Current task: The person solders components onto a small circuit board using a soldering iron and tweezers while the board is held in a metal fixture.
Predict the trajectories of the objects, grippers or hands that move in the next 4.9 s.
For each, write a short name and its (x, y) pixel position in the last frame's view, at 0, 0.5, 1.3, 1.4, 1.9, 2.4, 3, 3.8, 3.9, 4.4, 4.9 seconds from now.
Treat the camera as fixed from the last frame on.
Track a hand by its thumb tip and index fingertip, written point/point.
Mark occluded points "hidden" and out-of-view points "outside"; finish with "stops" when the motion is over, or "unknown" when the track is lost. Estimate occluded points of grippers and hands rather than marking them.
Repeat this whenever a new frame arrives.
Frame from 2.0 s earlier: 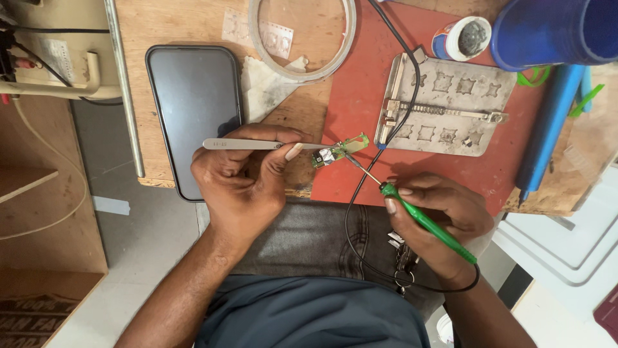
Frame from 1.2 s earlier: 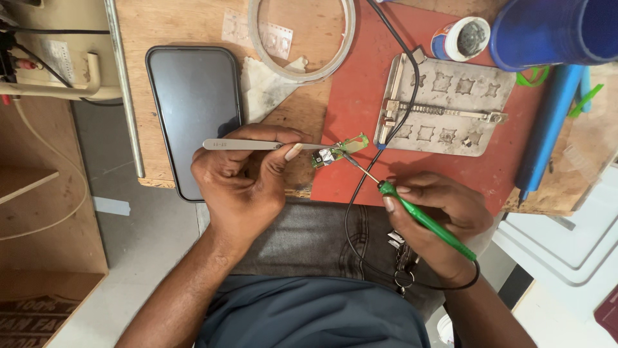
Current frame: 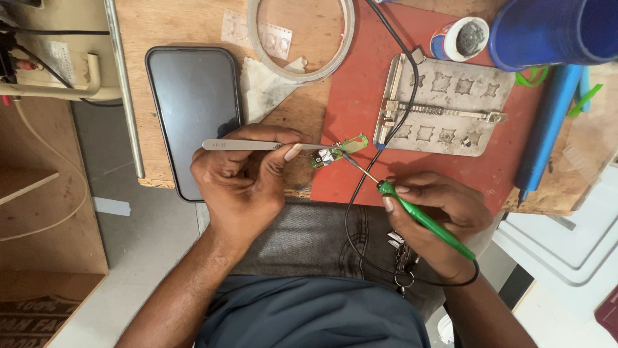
green soldering iron: (414, 212) (410, 215) (416, 211) (416, 211) (416, 209) (409, 215) (411, 214) (421, 213) (422, 214) (423, 215) (514, 247)
metal tweezers: (266, 146) (265, 146) (265, 146) (264, 147) (266, 145) (265, 147) (264, 147) (264, 149) (264, 151) (257, 153) (253, 153)
left hand: (289, 141)/(293, 139) (288, 140)/(292, 138) (288, 141)/(292, 139) (288, 143)/(292, 139) (291, 140)/(293, 138) (288, 141)/(291, 139) (287, 141)/(291, 138) (287, 144)/(289, 140) (286, 146)/(289, 143) (284, 152)/(286, 147) (276, 142)/(288, 138)
right hand: (387, 192)/(401, 189) (385, 201)/(396, 192) (389, 194)/(402, 192) (388, 192)/(402, 190) (388, 192)/(401, 188) (385, 197)/(394, 191) (386, 200)/(398, 191) (395, 197)/(406, 193) (397, 200)/(412, 196) (400, 209)/(412, 203) (505, 220)/(504, 175)

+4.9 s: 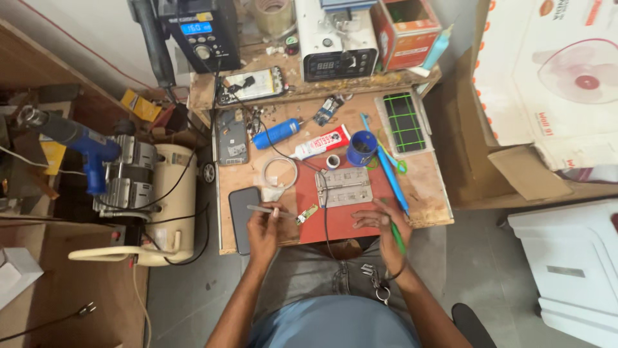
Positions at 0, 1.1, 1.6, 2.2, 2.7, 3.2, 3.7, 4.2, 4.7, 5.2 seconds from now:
green soldering iron: (395, 230) (401, 152) (396, 144) (405, 143) (446, 139) (431, 169) (438, 186) (446, 191) stops
metal tweezers: (270, 212) (389, 138) (386, 138) (394, 137) (406, 136) (399, 172) (403, 188) (405, 200) stops
small green circuit board: (307, 214) (307, 214) (307, 214) (307, 214) (307, 214) (306, 203) (312, 200) (348, 205) (349, 210) (349, 211)
left hand: (279, 206)/(283, 203) (323, 319)/(306, 314) (290, 302)/(311, 316) (291, 299)/(306, 313) (307, 315)/(295, 321) (302, 213)/(296, 204) (308, 205)/(306, 202) (334, 214)/(333, 204) (333, 219)/(334, 209) (334, 221)/(335, 210)
right hand: (382, 217)/(374, 200) (382, 135)/(386, 130) (378, 135)/(383, 131) (386, 133)/(388, 131) (418, 127)/(423, 126) (408, 164)/(417, 162) (416, 183)/(423, 181) (419, 195)/(430, 193) (419, 195)/(431, 190) (418, 197)/(428, 195)

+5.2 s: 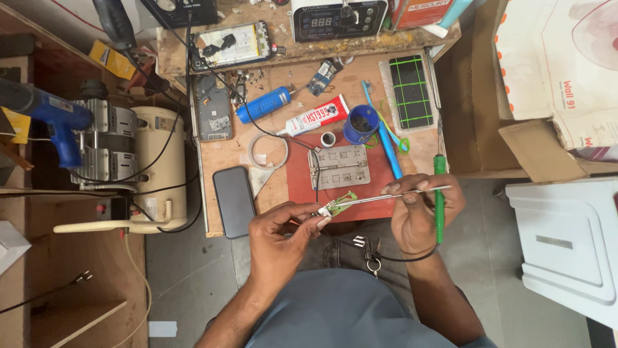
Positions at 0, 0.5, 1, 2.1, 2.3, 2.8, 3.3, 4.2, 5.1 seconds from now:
green soldering iron: (439, 186) (445, 191) (596, 257) (388, 210) (365, 208) (404, 189) (409, 204) (396, 208) (395, 209)
metal tweezers: (392, 195) (396, 200) hidden (382, 169) stops
small green circuit board: (336, 206) (335, 210) (303, 223) (303, 205) (305, 206) (343, 200) (347, 192) stops
left hand: (319, 219)/(319, 206) (314, 217)/(317, 208) (287, 234)/(289, 222) (294, 206)/(291, 195) (292, 209)/(293, 197) (332, 207)/(332, 194) (333, 201)/(338, 188) (335, 201)/(334, 191) (333, 201)/(333, 190)
right hand: (409, 191)/(421, 188) (413, 196)/(428, 191) (554, 199)/(562, 204) (402, 218)/(372, 190) (353, 208)/(351, 199) (394, 181)/(397, 178) (394, 201)/(399, 197) (380, 205)/(384, 200) (377, 205)/(382, 200)

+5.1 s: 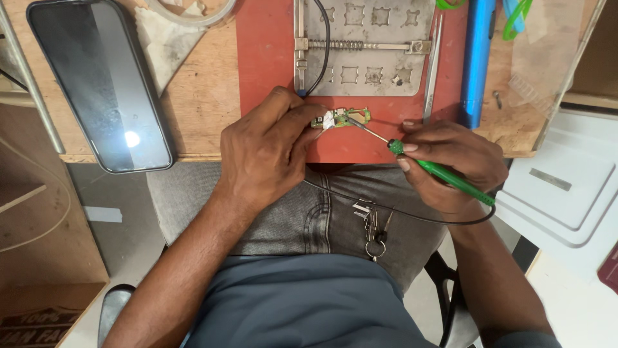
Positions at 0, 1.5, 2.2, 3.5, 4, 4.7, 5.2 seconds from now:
right hand: (397, 151)/(410, 144) (395, 154)/(408, 148) stops

